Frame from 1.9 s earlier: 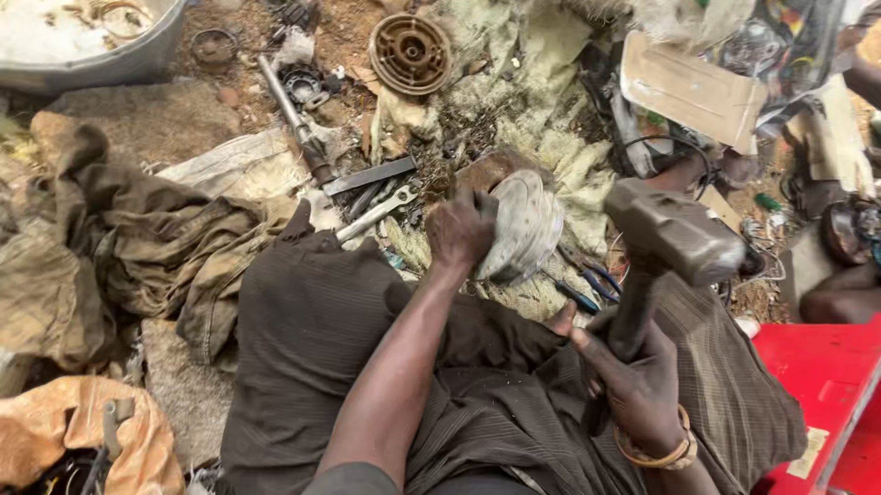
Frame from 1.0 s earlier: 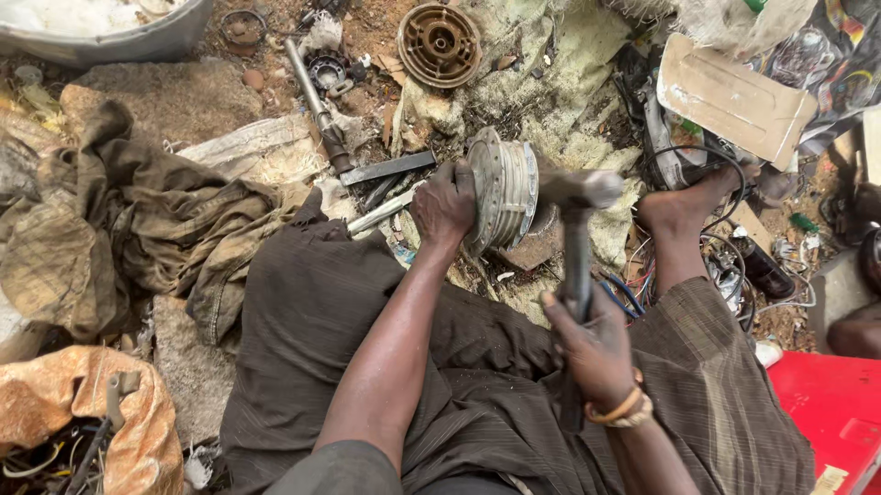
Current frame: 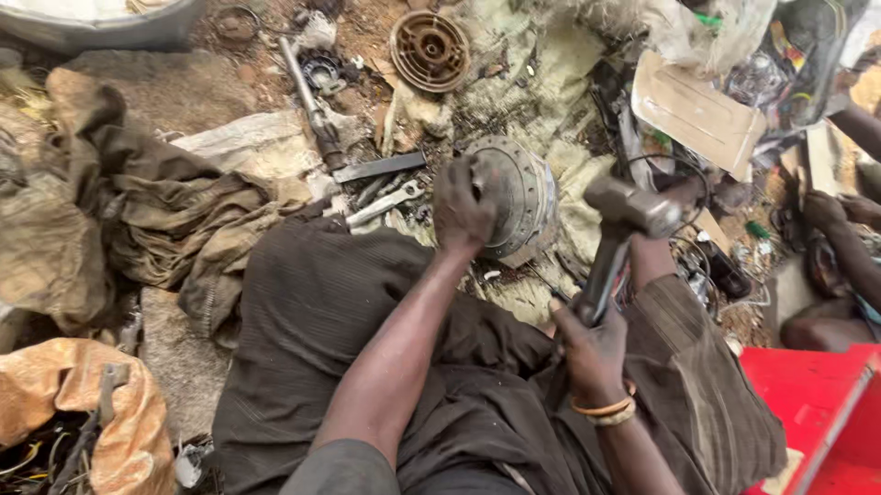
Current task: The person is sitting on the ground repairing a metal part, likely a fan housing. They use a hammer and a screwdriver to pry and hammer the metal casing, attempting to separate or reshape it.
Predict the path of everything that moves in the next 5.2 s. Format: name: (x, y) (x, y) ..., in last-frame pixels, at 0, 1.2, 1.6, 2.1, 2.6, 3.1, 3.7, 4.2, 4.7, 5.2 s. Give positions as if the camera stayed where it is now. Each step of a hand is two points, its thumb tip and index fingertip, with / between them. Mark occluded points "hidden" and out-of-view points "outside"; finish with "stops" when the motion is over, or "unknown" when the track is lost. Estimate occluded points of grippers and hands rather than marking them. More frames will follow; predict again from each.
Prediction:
silver ribbed metal wheel hub: (509, 197) (495, 186) (493, 179) (495, 183) (484, 165) (438, 111) (444, 123) (443, 128) (429, 124) (422, 198)
steel-handled sledge hammer: (606, 268) hidden (764, 223) (706, 256) (672, 275) (552, 321) (513, 343) (512, 348) (494, 340) (489, 326)
left hand: (483, 169)/(469, 163) (457, 164)/(455, 176) (455, 154)/(452, 173) (458, 157)/(460, 180) (468, 171)/(468, 197) (454, 157)/(409, 126) (474, 169)/(448, 110) (463, 133)/(445, 103) (414, 101)/(408, 94) (393, 179)/(395, 165)
right hand: (553, 304)/(572, 313) (617, 198)/(671, 183) (631, 258)/(649, 260) (628, 168)/(641, 171) (609, 284)/(611, 291) (530, 341)/(534, 345) (495, 352)/(485, 351) (493, 360)/(483, 359) (475, 353)/(469, 354) (464, 332)/(465, 337)

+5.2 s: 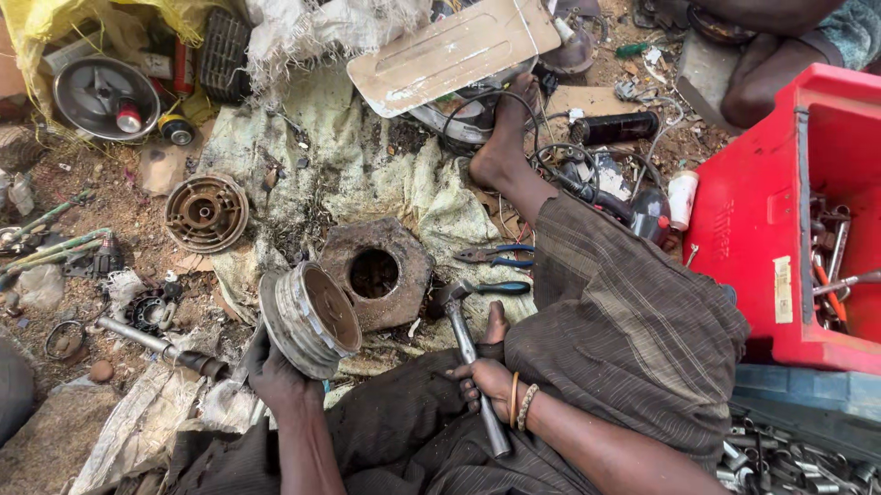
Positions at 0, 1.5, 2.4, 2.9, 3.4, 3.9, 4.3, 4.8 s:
silver ribbed metal wheel hub: (311, 319) (321, 325) (341, 281) (348, 275) (310, 293) (339, 276) stops
steel-handled sledge hammer: (467, 346) (474, 336) (466, 277) (434, 260) (435, 252) (435, 243) (422, 228) (430, 281)
left hand: (271, 334)/(267, 318) (367, 341)/(281, 326) (396, 282)/(309, 293) (404, 286)/(318, 288) (363, 295)/(284, 305) (396, 287)/(307, 287) stops
right hand: (449, 372)/(456, 371) (460, 353)/(459, 353) (452, 327)/(460, 310) (415, 316)/(429, 305) (445, 267)/(441, 221) (422, 308)/(435, 292) (415, 295)/(411, 274) (466, 141)/(470, 98)

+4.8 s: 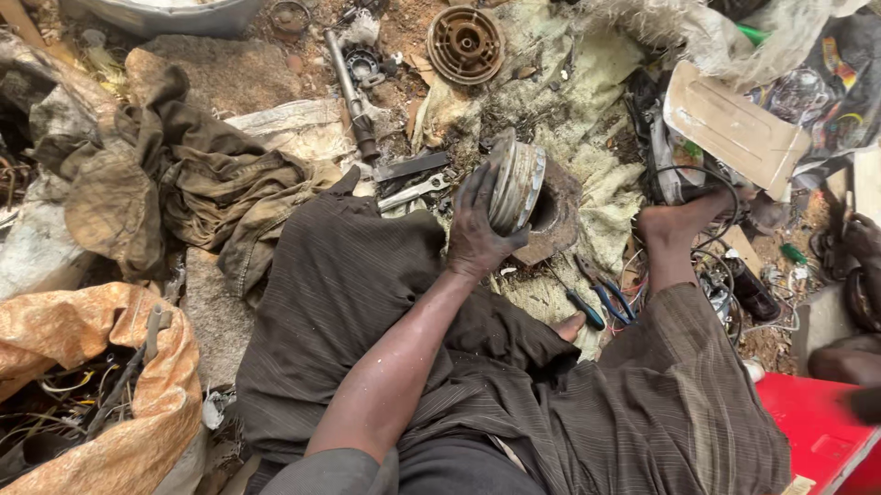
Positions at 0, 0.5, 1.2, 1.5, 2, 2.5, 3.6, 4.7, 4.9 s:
silver ribbed metal wheel hub: (513, 187) (526, 180) (557, 213) (561, 219) (570, 212) stops
steel-handled sledge hammer: (625, 256) (568, 281) (651, 345) (675, 337) (654, 281) (875, 414) (842, 304) (652, 270) (662, 274)
left hand: (535, 235)/(488, 166) (535, 238)/(498, 167) (561, 254)/(522, 192) (560, 259)/(539, 194) (569, 253)/(551, 195) (574, 247)/(551, 185) (568, 249)/(547, 190) (578, 247)/(556, 192) (574, 243)/(555, 186)
right hand: (703, 196)/(730, 172) (548, 296)/(563, 282) (608, 359)/(621, 360) (635, 354)/(641, 349) (613, 294)/(623, 293) (719, 241)/(724, 245) (719, 308)/(732, 308) (621, 289)/(633, 294) (630, 289)/(638, 293)

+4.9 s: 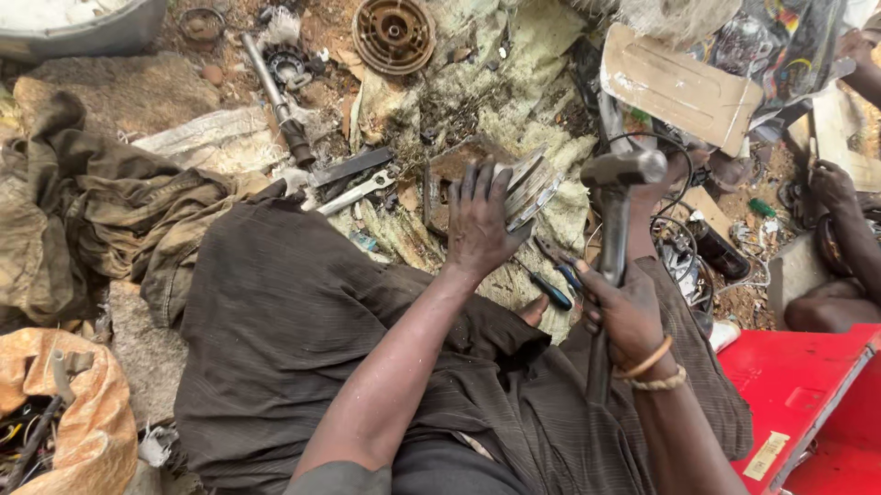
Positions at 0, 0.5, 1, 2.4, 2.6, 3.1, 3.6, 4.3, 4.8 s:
silver ribbed metal wheel hub: (524, 191) (524, 187) (529, 188) (528, 188) (516, 189) (521, 187) (537, 204) (519, 187) (510, 188)
steel-handled sledge hammer: (613, 247) (694, 236) (746, 298) (780, 312) (777, 245) (740, 264) (709, 281) (740, 286) (766, 290)
left hand: (531, 225)/(502, 169) (517, 207)/(506, 168) (523, 219)/(500, 175) (513, 204)/(513, 175) (529, 214)/(493, 176) (505, 205)/(491, 169) (519, 206)/(532, 181) (515, 209)/(484, 168) (517, 219)/(479, 173)
right hand: (582, 267)/(592, 269) (637, 253)/(649, 256) (616, 218)/(612, 219) (720, 282)/(704, 281) (688, 273)/(701, 276) (616, 160)/(628, 159) (618, 297)/(632, 307) (623, 181)/(687, 143) (676, 279)/(693, 268)

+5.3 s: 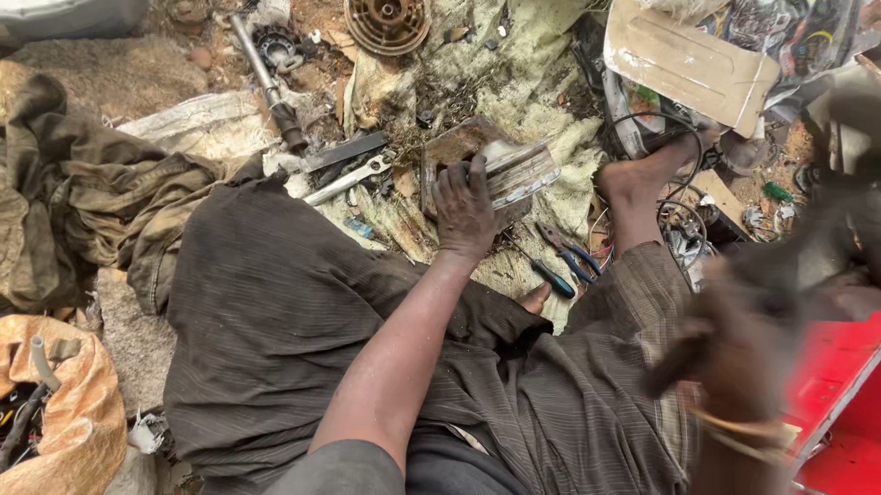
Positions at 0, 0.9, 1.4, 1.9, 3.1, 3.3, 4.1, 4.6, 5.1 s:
steel-handled sledge hammer: (791, 254) (680, 262) (627, 215) (582, 233) (588, 236) (597, 239) (581, 255) (588, 263) (597, 228)
left hand: (507, 205)/(477, 158) (494, 208)/(471, 150) (509, 179)/(488, 136) (485, 178)/(490, 139) (496, 152)/(490, 148) (497, 142)/(493, 150) (531, 130)/(505, 128) (518, 147)/(493, 159) (492, 151)/(483, 160)
right hand: (637, 242)/(676, 226) (622, 273)/(634, 279) (587, 233)/(597, 230) (560, 253)/(580, 253) (558, 250)/(569, 250) (559, 256)/(570, 256) (551, 273)/(561, 277) (557, 280)/(564, 284) (585, 243)/(573, 247)

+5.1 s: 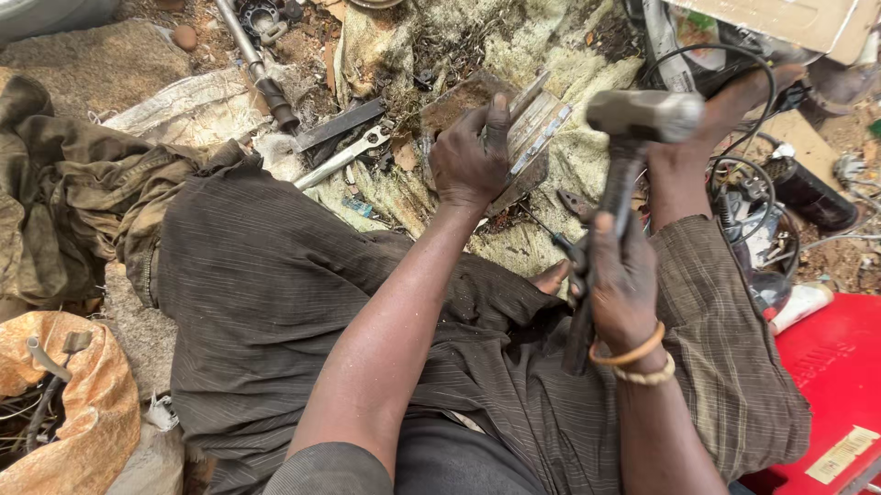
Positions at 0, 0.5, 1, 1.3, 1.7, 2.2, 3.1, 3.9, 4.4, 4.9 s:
silver ribbed metal wheel hub: (530, 127) (538, 131) (540, 131) (551, 143) (537, 160) (542, 145) (542, 138) stops
steel-handled sledge hammer: (617, 199) (644, 183) (777, 194) (875, 201) (600, 224) (654, 232) (773, 276) (757, 238) (748, 217) hidden
left hand: (498, 110)/(496, 120) (513, 109)/(510, 124) (513, 113)/(516, 122) (519, 112)/(521, 127) (509, 143)/(512, 134) (516, 123)/(520, 127) (510, 111)/(516, 100) (502, 112)/(516, 114) stops
right hand: (600, 218)/(589, 221) (615, 216)/(636, 194) (668, 87)/(684, 95) (746, 225)/(774, 230) (576, 251)/(590, 243) (623, 262)/(645, 265) (693, 286)/(707, 293) (665, 91)/(673, 84) (666, 244)/(678, 248) (665, 83)/(682, 71)

